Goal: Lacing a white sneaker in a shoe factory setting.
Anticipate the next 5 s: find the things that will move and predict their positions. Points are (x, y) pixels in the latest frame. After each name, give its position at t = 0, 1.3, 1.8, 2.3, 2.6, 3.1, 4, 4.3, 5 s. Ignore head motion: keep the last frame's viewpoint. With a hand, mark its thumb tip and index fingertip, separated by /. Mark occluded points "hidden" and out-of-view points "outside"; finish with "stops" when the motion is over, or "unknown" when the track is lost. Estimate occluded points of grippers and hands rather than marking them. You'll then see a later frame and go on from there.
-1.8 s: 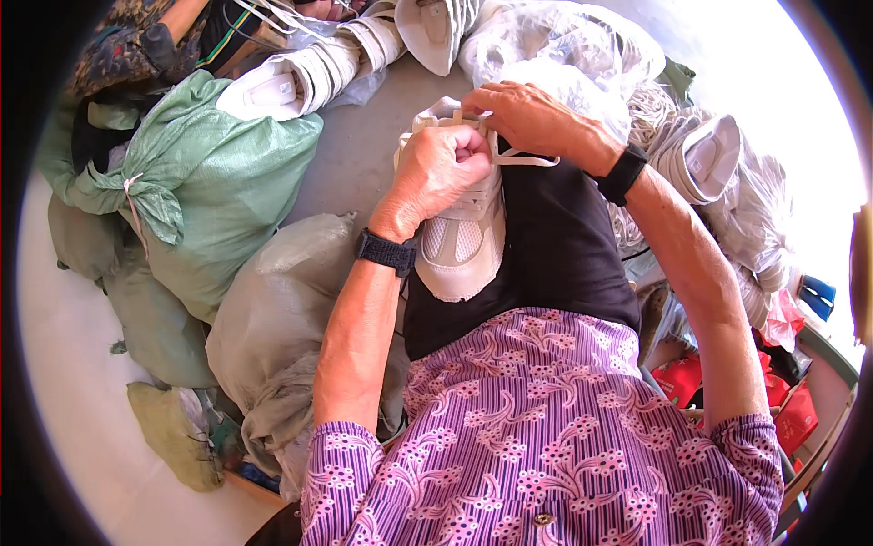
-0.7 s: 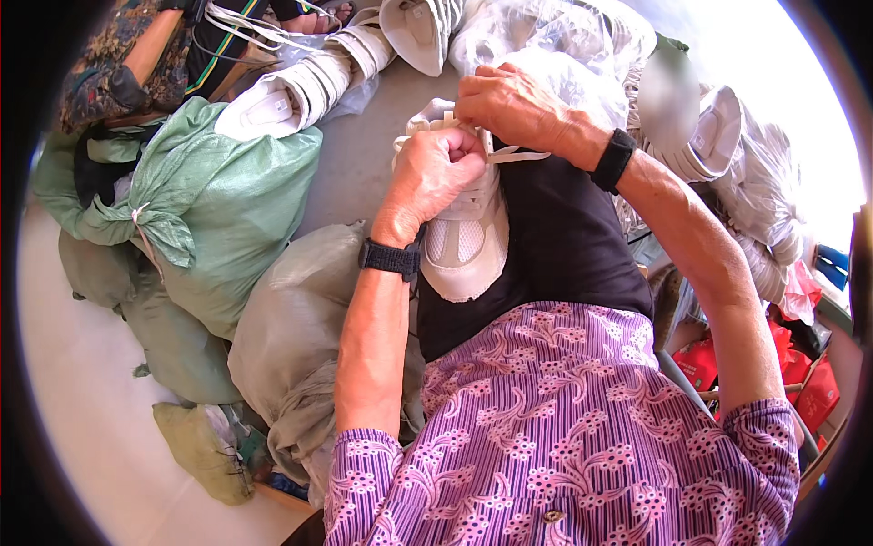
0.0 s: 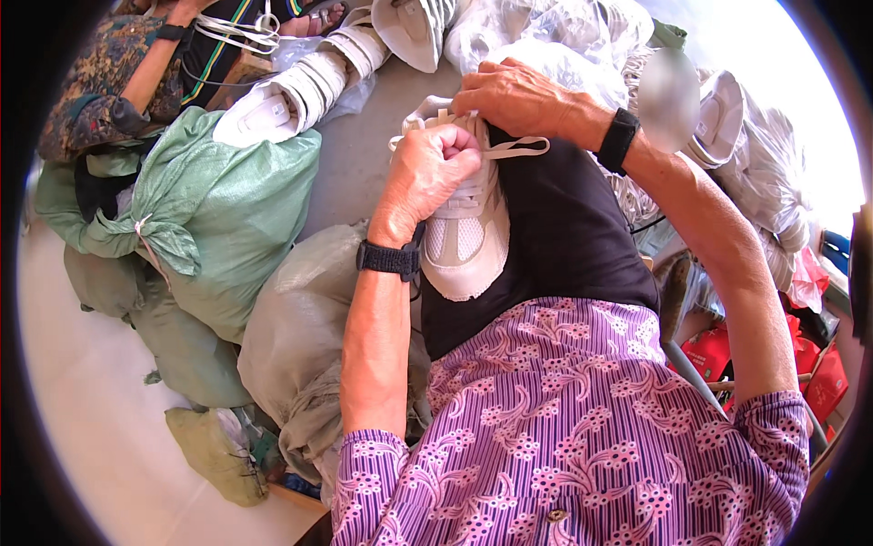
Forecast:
white sneaker upper: (462, 221) (453, 205) (462, 211) (461, 209) (459, 205) stops
flat white shoelace: (502, 150) (448, 164) (517, 126) (467, 139) (453, 142) (450, 144) (458, 147) (456, 151) (456, 156)
left hand: (474, 156)/(473, 157) (393, 168)/(398, 173) (492, 127)/(477, 113) (430, 90)/(444, 102) (367, 114)/(389, 119) (352, 131)/(370, 124) (310, 141)/(322, 139) (301, 143)/(311, 140) (301, 141)/(307, 141)
right hand: (478, 110)/(471, 107) (457, 111)/(454, 109) (618, 99)/(619, 96) (545, 141)/(541, 125) (523, 156)/(531, 157) (537, 145)/(541, 144) (662, 108)/(647, 95) (583, 104)/(570, 110) (519, 135)/(520, 125)

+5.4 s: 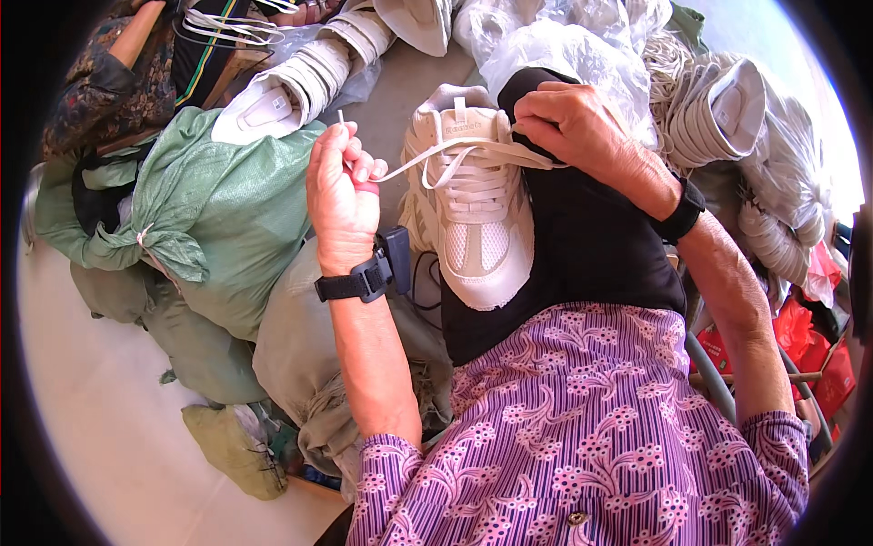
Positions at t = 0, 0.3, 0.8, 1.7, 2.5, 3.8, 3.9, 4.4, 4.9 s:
flat white shoelace: (471, 150) (471, 149) (468, 151) (471, 160) (475, 150) (494, 157) (466, 149) (463, 148) (473, 149)
left hand: (336, 128)/(347, 127) (370, 126)/(380, 128) (420, 140)/(421, 155) (419, 134)/(428, 148) (422, 118)/(423, 121) (461, 127)/(450, 122) (428, 114)/(414, 109) (374, 94)/(365, 98) (434, 136)/(426, 164)
right hand: (525, 121)/(530, 121) (526, 125)/(531, 127) (519, 130)/(523, 132) (454, 123)/(441, 125) (527, 79)/(527, 76) (515, 142)/(512, 131) (514, 157)/(510, 144) (530, 166)/(534, 160) (541, 155)/(550, 155)

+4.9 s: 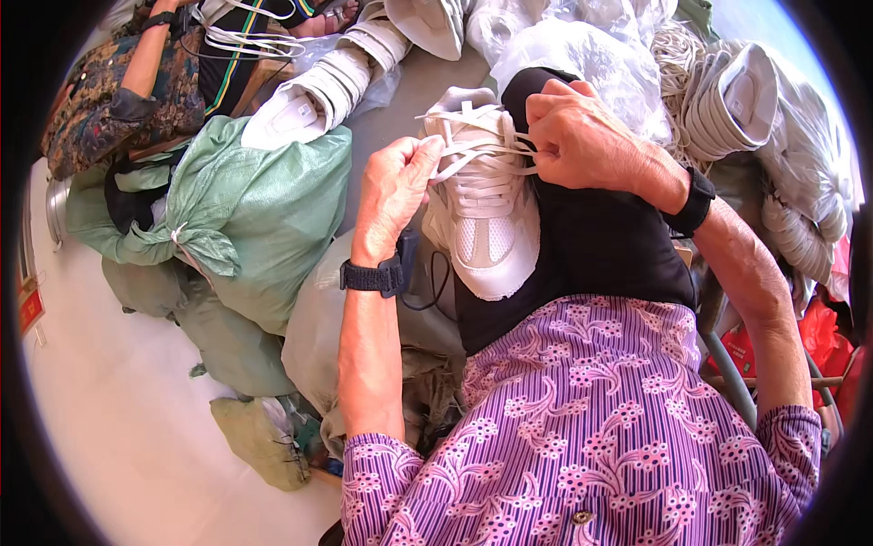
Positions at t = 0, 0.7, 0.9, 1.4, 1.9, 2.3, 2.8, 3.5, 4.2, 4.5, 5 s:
flat white shoelace: (480, 147) (485, 145) (483, 147) (477, 151) (482, 149) (470, 153) (492, 151) (496, 167) hidden hidden hidden
white sneaker upper: hidden hidden hidden hidden hidden hidden (446, 202) (440, 202) (260, 143) (470, 183) (493, 198)
left hand: (442, 137)/(438, 163) (435, 131)/(439, 156) (431, 141)/(435, 162) (405, 141)/(405, 163) (423, 138)/(433, 153) (422, 141)/(434, 155) (425, 210)/(425, 217) (441, 215)/(436, 223) (248, 235)/(217, 219) (421, 193)/(421, 182) (467, 129)/(453, 114)
right hand: (545, 150)/(555, 150) (501, 79)/(502, 78) (505, 82)/(503, 83) (491, 96)/(492, 95) (514, 73)/(519, 72) (473, 114)/(479, 109) (504, 97)/(492, 93) (494, 111)/(491, 102) (443, 120)/(436, 107) (535, 151)/(526, 129) (527, 203)/(529, 204)

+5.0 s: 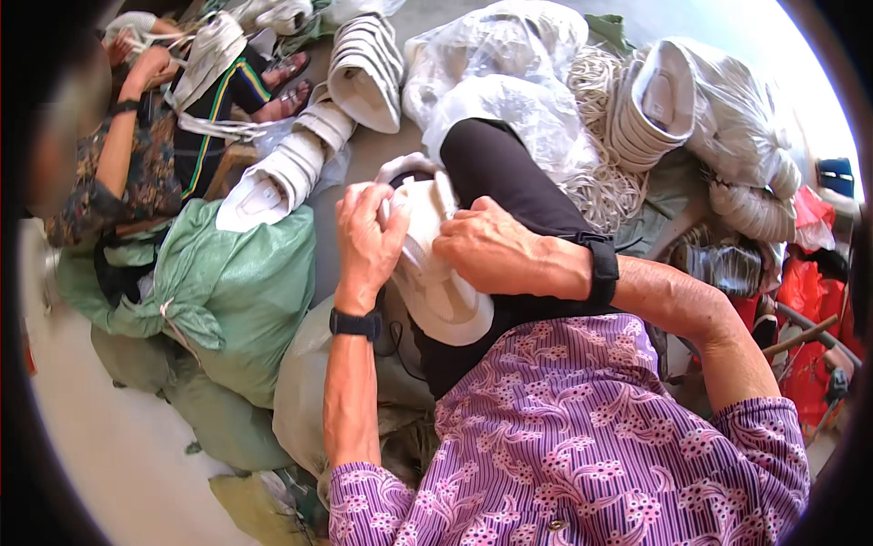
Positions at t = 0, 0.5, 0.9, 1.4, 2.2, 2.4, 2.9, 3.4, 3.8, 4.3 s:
white sneaker upper: (431, 259) (407, 257) (396, 263) (397, 256) (420, 245) stops
flat white shoelace: hidden hidden hidden (600, 230) (648, 177) (633, 175) (461, 257) (479, 239) (524, 270) (410, 301)
left hand: (400, 203)/(387, 191) (359, 210)/(357, 202) (343, 209)/(342, 203) (345, 196)/(343, 191) (366, 191)/(355, 180) (429, 181)/(453, 198) (233, 225)/(240, 215) (214, 308)/(227, 305) (363, 320)/(383, 339) (328, 323)/(330, 324)
right hand: (462, 258)/(463, 258) (605, 193)/(604, 192) (560, 198)/(562, 209) (602, 225)/(606, 235) (677, 161)/(667, 158) (657, 154)/(641, 172) (614, 280)/(601, 267) (762, 122)/(754, 111) (381, 324)/(366, 307) (474, 246)/(477, 244)

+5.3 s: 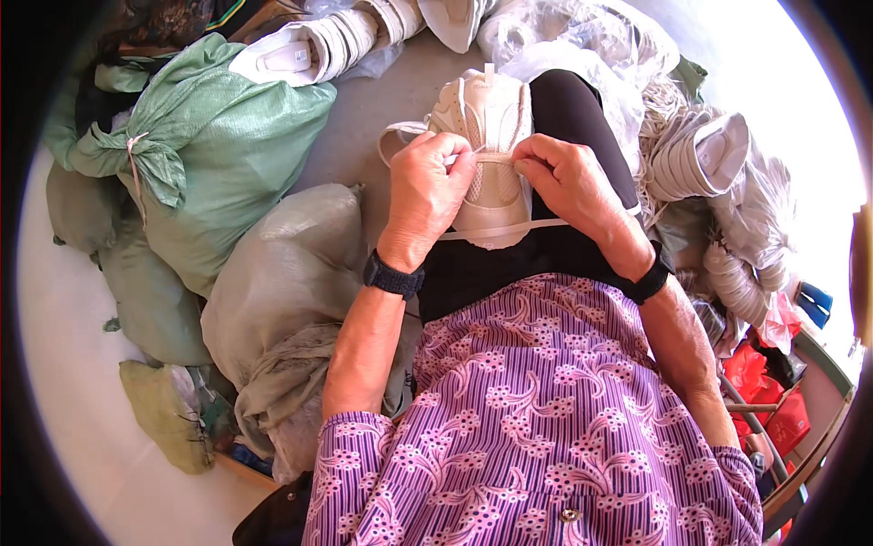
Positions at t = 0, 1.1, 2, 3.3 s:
white sneaker upper: (487, 157) (490, 160) (491, 155) (474, 137)
flat white shoelace: (498, 229) (505, 235) (547, 221) (536, 217)
left hand: (471, 154)/(466, 150) (484, 147)/(476, 147) (495, 161)/(487, 158) (525, 224)/(530, 196)
right hand: (523, 161)/(523, 161) (520, 162)/(517, 161) (522, 153)/(516, 153) (510, 162)/(506, 151)

